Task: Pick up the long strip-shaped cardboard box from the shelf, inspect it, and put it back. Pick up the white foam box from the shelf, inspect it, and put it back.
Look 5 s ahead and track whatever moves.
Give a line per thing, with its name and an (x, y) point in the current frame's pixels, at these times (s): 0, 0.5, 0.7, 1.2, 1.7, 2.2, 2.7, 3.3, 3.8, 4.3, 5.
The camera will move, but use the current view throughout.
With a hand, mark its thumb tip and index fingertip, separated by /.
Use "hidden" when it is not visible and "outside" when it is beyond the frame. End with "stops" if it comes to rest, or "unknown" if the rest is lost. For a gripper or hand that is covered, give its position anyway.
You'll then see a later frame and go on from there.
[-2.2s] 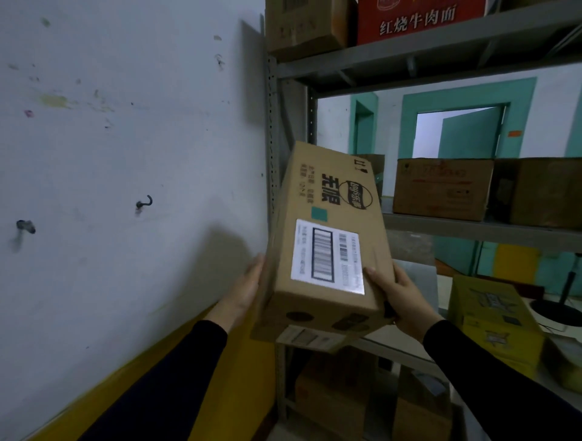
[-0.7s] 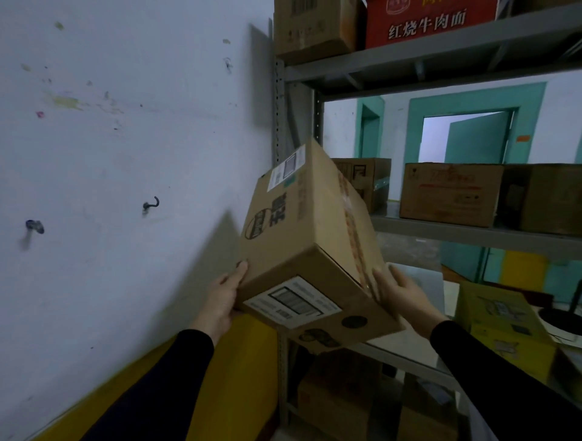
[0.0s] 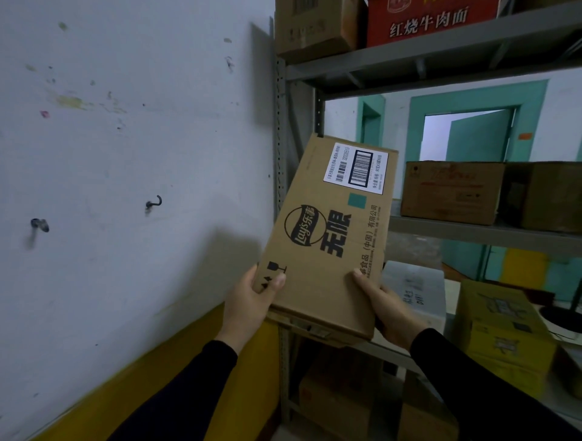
long brown Lay's cardboard box: (327, 238) (310, 265) (305, 267) (306, 295) (319, 301) (322, 275) (333, 280) (336, 287) (335, 287) (333, 282) (324, 279)
left hand: (285, 275)/(279, 267) (228, 273)/(227, 287) (221, 284)/(227, 295) (249, 284)/(251, 286) (284, 263)/(280, 263) (289, 241)/(287, 242) (303, 247)/(296, 251) (304, 265)/(299, 267) (303, 268)/(300, 268) (307, 255)/(303, 256) (379, 264)/(382, 273)
right hand: (350, 272)/(350, 275) (376, 275)/(360, 285) (377, 276)/(360, 288) (370, 267)/(353, 277) (380, 288)/(372, 299) (353, 259)/(348, 266) (352, 260)/(354, 262) (352, 283)/(355, 279) (350, 284)/(357, 282) (352, 267)/(360, 272) (432, 282)/(441, 290)

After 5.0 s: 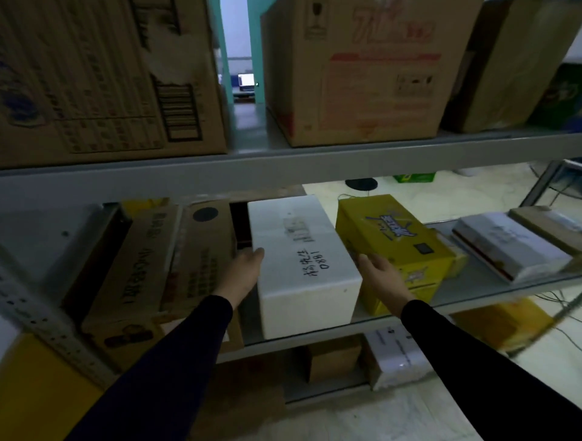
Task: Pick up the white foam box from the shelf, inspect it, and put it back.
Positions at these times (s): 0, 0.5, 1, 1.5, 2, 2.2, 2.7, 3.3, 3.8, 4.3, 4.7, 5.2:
white foam box: (301, 266) (294, 266) (298, 261) (323, 281) (349, 356) (365, 368) (384, 376) (358, 351) (349, 346) (356, 366) (365, 351) (382, 390)
left hand: (265, 247)/(273, 258) (275, 269)/(267, 275) (277, 262)/(270, 262) (270, 284)/(260, 275) (241, 372)/(314, 401) (276, 408)/(319, 392) outside outside/(294, 429) outside/(304, 437) outside/(287, 429) outside outside
right hand: (360, 253)/(364, 252) (344, 263)/(350, 265) (353, 257)/(350, 259) (428, 265)/(414, 276) (572, 316)/(494, 348) outside/(520, 372) outside/(543, 350) (533, 398)/(510, 397) (530, 409)/(496, 371) outside/(542, 358) outside/(521, 349) outside

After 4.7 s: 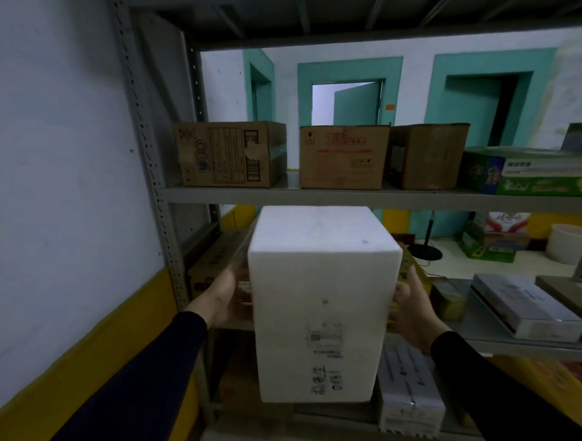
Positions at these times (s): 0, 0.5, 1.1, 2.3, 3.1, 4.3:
white foam box: (321, 300) (324, 320) (318, 306) (320, 329) (303, 309) (290, 313)
left hand: (253, 254)/(267, 284) (270, 283)/(268, 290) (242, 258)/(261, 286) (285, 312)/(287, 311) (245, 289)/(251, 309) (269, 283)/(256, 291)
right hand: (407, 264)/(375, 280) (399, 270)/(365, 289) (367, 320)/(363, 281) (337, 303)/(348, 312) (361, 285)/(352, 302) (343, 278)/(338, 290)

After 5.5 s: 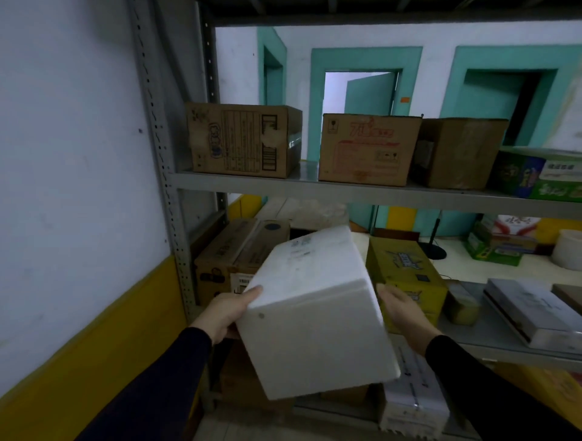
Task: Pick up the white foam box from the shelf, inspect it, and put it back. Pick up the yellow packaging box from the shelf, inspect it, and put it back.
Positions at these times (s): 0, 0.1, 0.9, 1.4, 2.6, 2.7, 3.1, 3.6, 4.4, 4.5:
white foam box: (316, 312) (315, 310) (333, 267) (331, 264) (324, 269) stops
yellow iced tea box: (407, 276) (407, 276) (407, 276) (407, 276) (407, 276) (407, 276) (407, 276) (406, 276) (476, 339) (489, 359)
left hand: (265, 287)/(258, 303) (270, 286)/(265, 299) (306, 254)/(296, 261) (308, 259)/(303, 263) (319, 244)/(311, 247) (331, 242)/(325, 245) (384, 256)/(382, 263) (392, 270)/(386, 275) (430, 267)/(459, 287) (438, 276)/(472, 300)
right hand: (375, 285)/(371, 291) (370, 272)/(354, 288) (370, 261)/(367, 268) (361, 268)/(360, 271) (373, 259)/(376, 265) (387, 258)/(392, 263) (445, 269)/(448, 276) (433, 275)/(426, 283) (545, 283)/(502, 294) (561, 295)/(513, 310)

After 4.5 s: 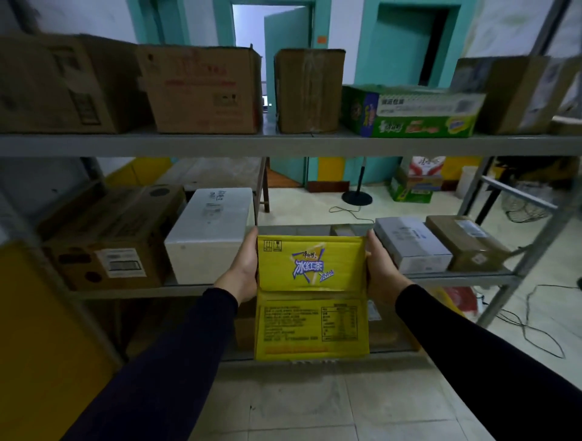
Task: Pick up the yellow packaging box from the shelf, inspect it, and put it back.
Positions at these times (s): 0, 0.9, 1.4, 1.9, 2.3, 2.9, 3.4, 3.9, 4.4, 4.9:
yellow iced tea box: (312, 296) (375, 303) (346, 250) (348, 254) (347, 271) (349, 242) (345, 257) (340, 259) (337, 223) (329, 254)
left hand: (257, 227)/(288, 246) (318, 265)/(318, 272) (302, 231)/(306, 236) (305, 248)/(299, 236) (283, 197)/(289, 234) (315, 279)/(297, 237) (287, 213)/(293, 228) (299, 247)/(297, 252) (299, 295)/(289, 261) (276, 246)/(281, 258)
right hand: (368, 229)/(336, 249) (423, 224)/(387, 256) (380, 252)/(375, 245) (404, 214)/(381, 234) (407, 226)/(375, 239) (384, 239)/(369, 243) (385, 261)/(368, 243) (408, 227)/(372, 252) (377, 265)/(372, 242) (385, 234)/(378, 234)

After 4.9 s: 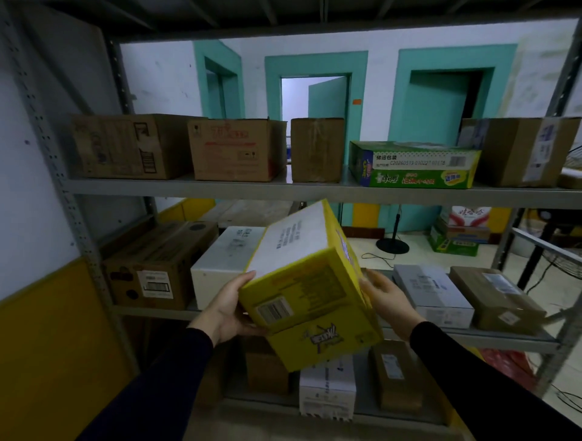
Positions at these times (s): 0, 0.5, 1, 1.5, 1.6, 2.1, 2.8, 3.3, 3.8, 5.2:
yellow iced tea box: (309, 286) (322, 264) (323, 261) (307, 263) (302, 266) (306, 288) (297, 277) (294, 263) (299, 262) (336, 280)
left hand: (259, 272)/(266, 284) (259, 260)/(264, 264) (271, 273)/(278, 273) (251, 268)/(258, 281) (252, 268)/(258, 282) (271, 268)/(262, 283) (250, 270)/(256, 284) (267, 279)/(255, 267) (272, 278)/(258, 265) (316, 274)/(307, 274)
right hand: (360, 271)/(361, 272) (352, 275)/(353, 284) (349, 270)/(356, 269) (358, 267)/(353, 280) (354, 266)/(367, 268) (327, 266)/(327, 267) (356, 272)/(349, 279) (331, 265)/(325, 266) (332, 279)/(338, 267) (365, 274)/(363, 265)

